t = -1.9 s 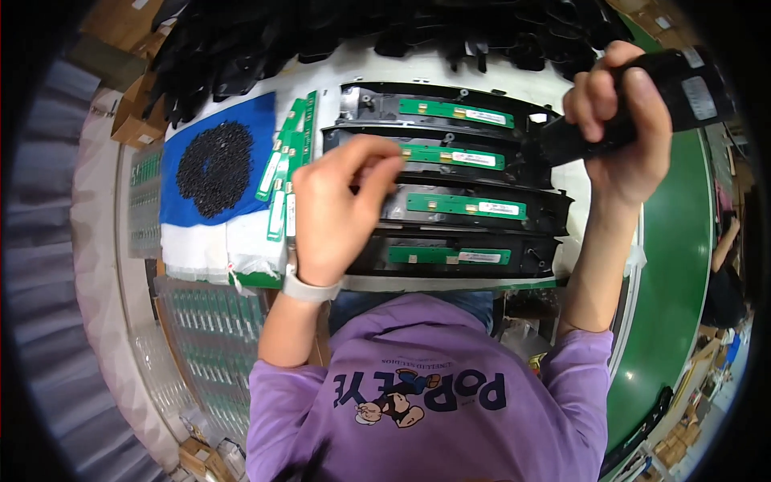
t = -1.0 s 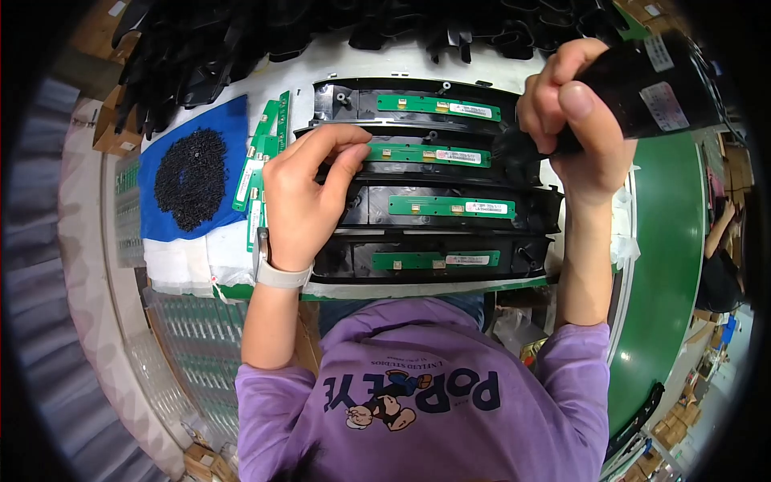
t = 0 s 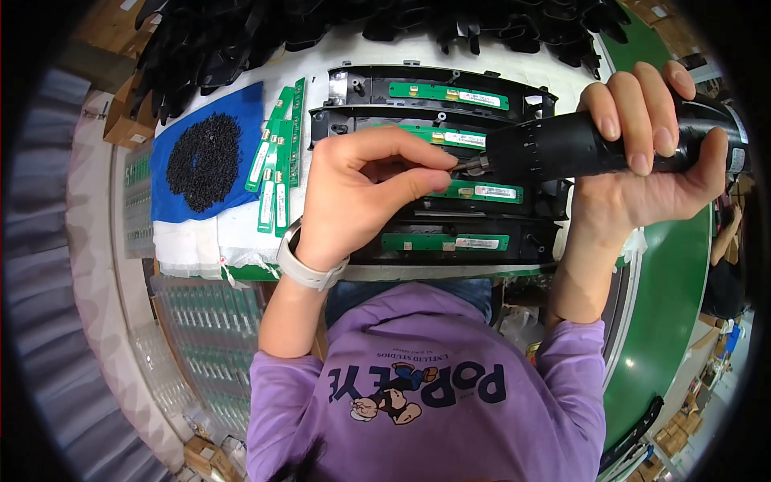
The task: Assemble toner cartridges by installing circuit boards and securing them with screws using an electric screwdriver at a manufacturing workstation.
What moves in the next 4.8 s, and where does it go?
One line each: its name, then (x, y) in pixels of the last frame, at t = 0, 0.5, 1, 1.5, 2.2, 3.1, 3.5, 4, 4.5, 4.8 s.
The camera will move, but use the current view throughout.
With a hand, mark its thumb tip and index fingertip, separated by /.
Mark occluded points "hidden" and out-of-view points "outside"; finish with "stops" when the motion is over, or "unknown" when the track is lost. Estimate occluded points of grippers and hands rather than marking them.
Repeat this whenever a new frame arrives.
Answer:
black electric screwdriver: (596, 142) (601, 152) (621, 152) (606, 121) (596, 149) (588, 168) (588, 171) (577, 158) (558, 162) (574, 119)
left hand: (441, 177)/(448, 161) (453, 166)/(451, 130) (443, 232)/(446, 199) (442, 220)/(445, 200) (446, 218)/(443, 196) (197, 139)/(195, 142) (301, 136)/(309, 129) (397, 170)/(414, 163) (394, 184)/(403, 161) (378, 181)/(390, 172)
right hand: (722, 162)/(686, 95) (733, 189)/(703, 118) (663, 181)/(604, 94) (574, 157)/(549, 107) (556, 171)/(549, 109) (654, 196)/(609, 120) (705, 233)/(656, 115) (738, 248)/(707, 112) (724, 236)/(686, 107) (634, 111)/(551, 41)

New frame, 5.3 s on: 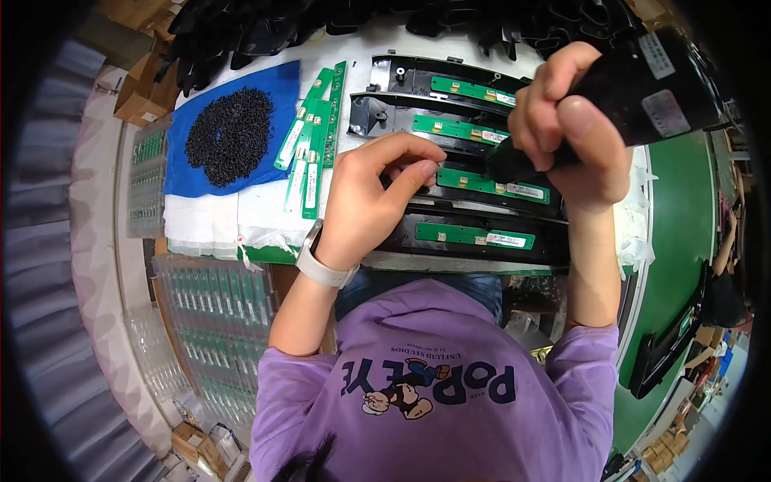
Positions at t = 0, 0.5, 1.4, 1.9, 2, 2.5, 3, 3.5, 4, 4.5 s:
black electric screwdriver: (608, 111) (605, 100) (597, 149) (571, 96) (565, 95) (560, 106) (548, 101) (545, 88) (604, 159) (604, 177)
left hand: (427, 168)/(437, 159) (429, 165)/(433, 152) (410, 172)/(417, 143) (235, 126)/(220, 127) (234, 125)/(223, 129) (224, 119)/(218, 122) (225, 115)/(218, 121) (299, 119)/(301, 113) (425, 177)/(433, 166) (438, 178)/(446, 167)
right hand: (577, 111)/(552, 86) (551, 114)/(526, 79) (713, 157)/(658, 72) (546, 109)/(491, 52) (529, 115)/(481, 54) (520, 129)/(480, 63) (507, 123)/(472, 64) (430, 121)/(443, 80) (745, 237)/(727, 140) (735, 250)/(720, 163)

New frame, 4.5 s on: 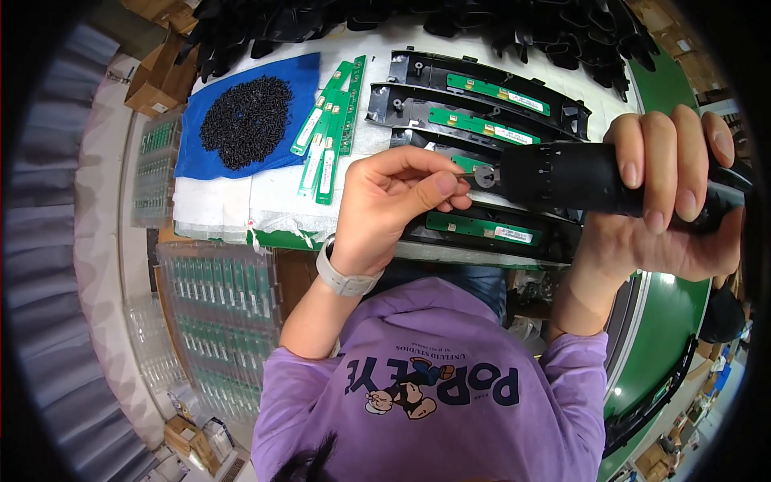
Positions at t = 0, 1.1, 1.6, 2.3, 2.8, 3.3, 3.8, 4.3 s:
black electric screwdriver: (608, 180) (669, 190) (667, 169) (626, 221) (613, 227) (619, 248) (624, 248) (625, 217)
left hand: (449, 177)/(457, 167) (463, 170)/(463, 161) (469, 171)/(468, 163) (490, 211)/(485, 201) (479, 214)/(480, 209) (497, 264)/(495, 215) (469, 245)/(483, 225) (482, 232)/(492, 215)
right hand: (734, 249)/(719, 166) (690, 192)/(665, 141) (655, 172)/(639, 144) (720, 292)/(720, 226) (714, 294)/(715, 227) (699, 317)/(691, 228) (654, 343)/(649, 226) (653, 296)/(642, 193)

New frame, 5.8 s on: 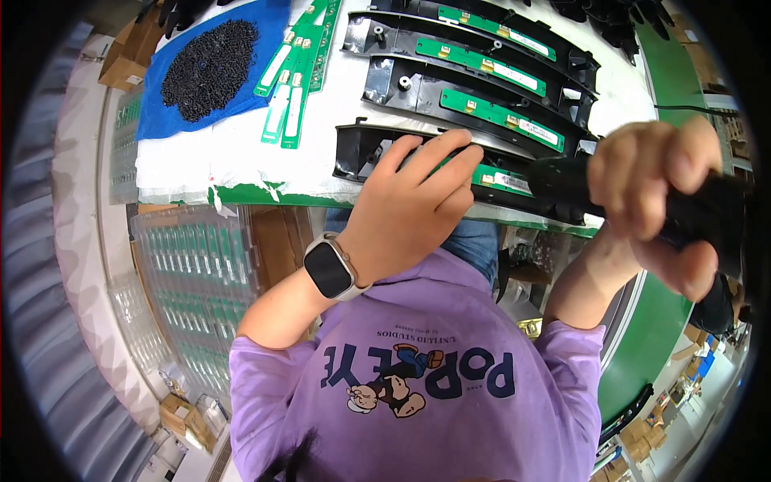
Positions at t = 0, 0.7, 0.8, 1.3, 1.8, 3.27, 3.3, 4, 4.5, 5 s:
black electric screwdriver: (632, 205) (664, 268) (663, 265) (676, 231) (661, 160) (631, 154) (632, 156) (649, 159) (647, 148) (647, 157)
left hand: (461, 200)/(465, 183) (213, 67)/(202, 68) (208, 62)/(200, 63) (242, 38)/(263, 34) (391, 87)/(409, 77) (424, 148)/(426, 131) (422, 147)/(426, 131) (395, 108)/(399, 90) (390, 110)/(399, 95) (391, 101)/(397, 89)
right hand: (699, 320)/(680, 169) (673, 356)/(692, 258) (671, 352)/(690, 250) (722, 342)/(730, 205) unknown

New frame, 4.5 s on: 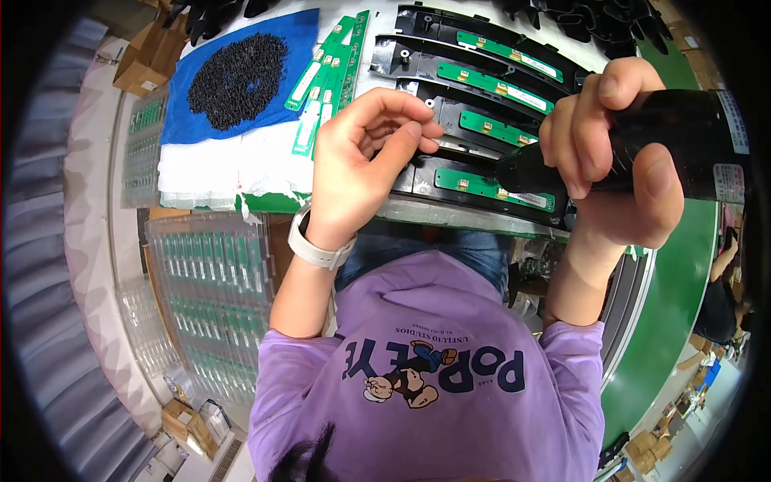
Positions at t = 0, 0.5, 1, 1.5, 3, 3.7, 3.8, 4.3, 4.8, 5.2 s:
black electric screwdriver: (626, 149) (621, 151) (621, 148) (603, 148) (622, 153) (629, 190) (633, 196) (672, 236) (670, 236) (680, 240)
left hand: (417, 126)/(424, 113) (418, 118)/(423, 108) (433, 146)/(446, 134) (439, 175)/(447, 155) (396, 156)/(403, 132) (452, 201)/(457, 186) (462, 207)/(466, 180) (470, 218)/(472, 180) (473, 216)/(470, 186) (474, 212)/(470, 185)
right hand: (659, 161)/(592, 67) (627, 210)/(578, 115) (744, 203)/(714, 113) (736, 210)/(700, 114) unknown

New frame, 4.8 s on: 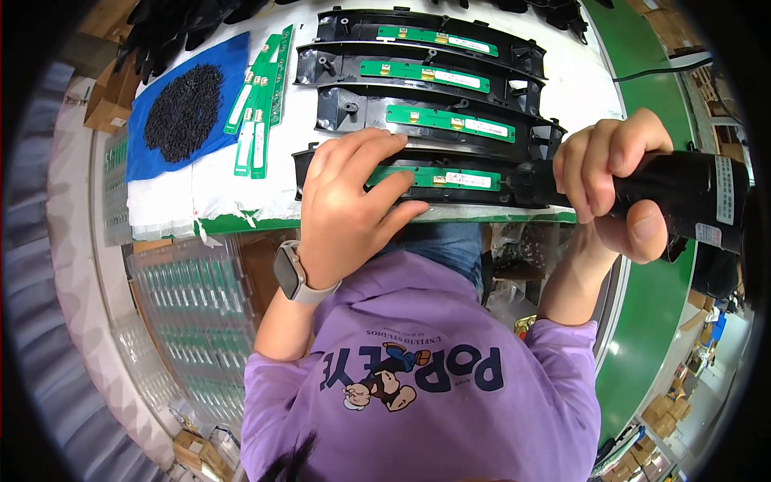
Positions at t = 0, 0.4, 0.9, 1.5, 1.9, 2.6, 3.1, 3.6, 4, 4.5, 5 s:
black electric screwdriver: (632, 190) (644, 192) (605, 133) (599, 126) (599, 126) (599, 126) (599, 126) hidden hidden hidden hidden
black housing with green circuit board: (432, 40) (432, 40) (432, 40) (406, 48) (471, 122) (639, 356) hidden hidden hidden hidden hidden
black housing with green circuit board: (419, 76) (419, 76) (419, 76) (418, 86) (439, 124) (633, 359) hidden hidden hidden hidden hidden
black housing with green circuit board: (440, 122) (440, 122) (440, 122) (422, 117) (437, 173) (626, 360) hidden hidden hidden hidden hidden
black housing with green circuit board: (424, 180) (424, 180) (424, 180) (429, 155) (430, 203) (620, 366) hidden hidden hidden hidden hidden
left hand: (415, 208)/(404, 178) (415, 204)/(404, 176) (421, 277)/(445, 235) (448, 196)/(470, 188) (461, 234)/(466, 191) (609, 330)/(616, 335) (456, 148)/(466, 138) (350, 126)/(351, 114) (353, 139)/(353, 125) (281, 81)/(271, 64) unknown
right hand: (648, 224)/(622, 152) (625, 223)/(604, 145) (595, 128)/(619, 112) (454, 82)/(457, 47) (497, 257)/(473, 153) (636, 380)/(632, 375) (685, 200)/(703, 180) unknown

